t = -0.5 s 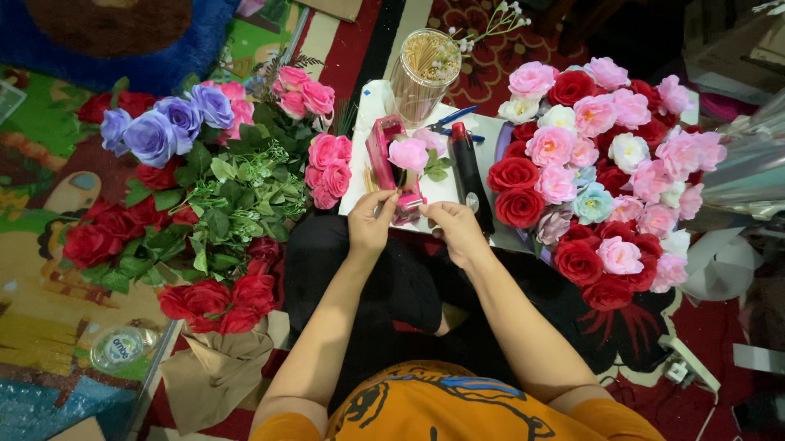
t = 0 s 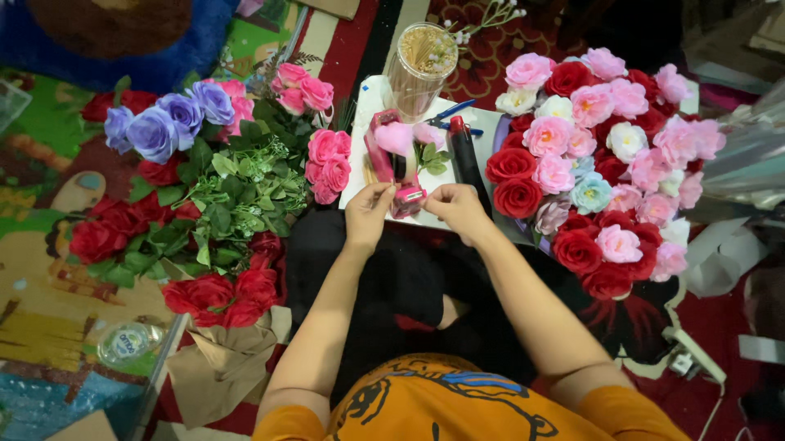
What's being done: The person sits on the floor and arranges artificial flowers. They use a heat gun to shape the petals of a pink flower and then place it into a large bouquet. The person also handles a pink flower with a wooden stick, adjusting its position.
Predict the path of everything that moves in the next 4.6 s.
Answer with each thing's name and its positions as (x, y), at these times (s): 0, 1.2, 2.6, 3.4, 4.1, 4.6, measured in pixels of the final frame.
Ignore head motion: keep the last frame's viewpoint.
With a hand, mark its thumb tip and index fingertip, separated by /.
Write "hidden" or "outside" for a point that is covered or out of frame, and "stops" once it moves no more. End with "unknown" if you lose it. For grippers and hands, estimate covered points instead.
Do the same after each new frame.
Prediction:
pink artificial flower on a wooden stick: (394, 140) (440, 141) (425, 153) (424, 143) (478, 157) (486, 176)
left hand: (394, 189)/(395, 184) (422, 203)/(425, 200) (419, 202)/(419, 195) (421, 205)/(429, 206) (433, 211)/(432, 189) (443, 217)/(439, 205)
right hand: (424, 203)/(428, 206) (427, 199)/(436, 187) (429, 197)/(430, 193) (445, 196)/(447, 172) (449, 201)/(450, 198) (454, 213)/(457, 213)

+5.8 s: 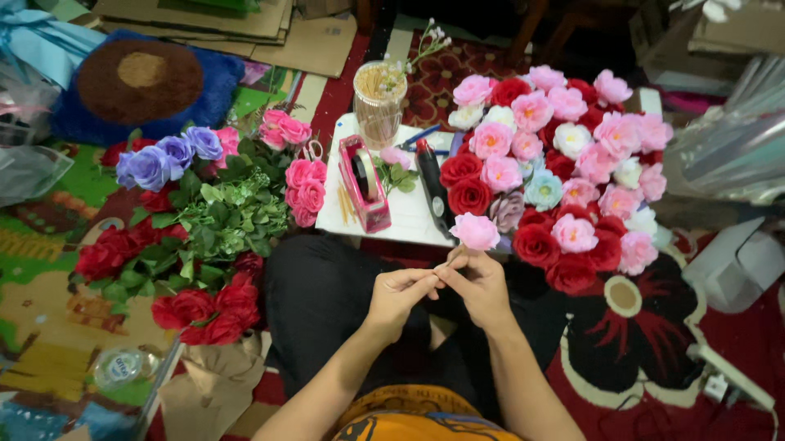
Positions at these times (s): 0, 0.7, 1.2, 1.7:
pink artificial flower on a wooden stick: (475, 233) (428, 168) (448, 227) (474, 243)
left hand: (438, 277)/(440, 271) (401, 222)/(407, 219) (426, 275)/(431, 274) (444, 283)/(446, 291)
right hand: (439, 269)/(445, 275) (407, 210)/(410, 208) (430, 261)/(438, 265) (439, 273)/(443, 275)

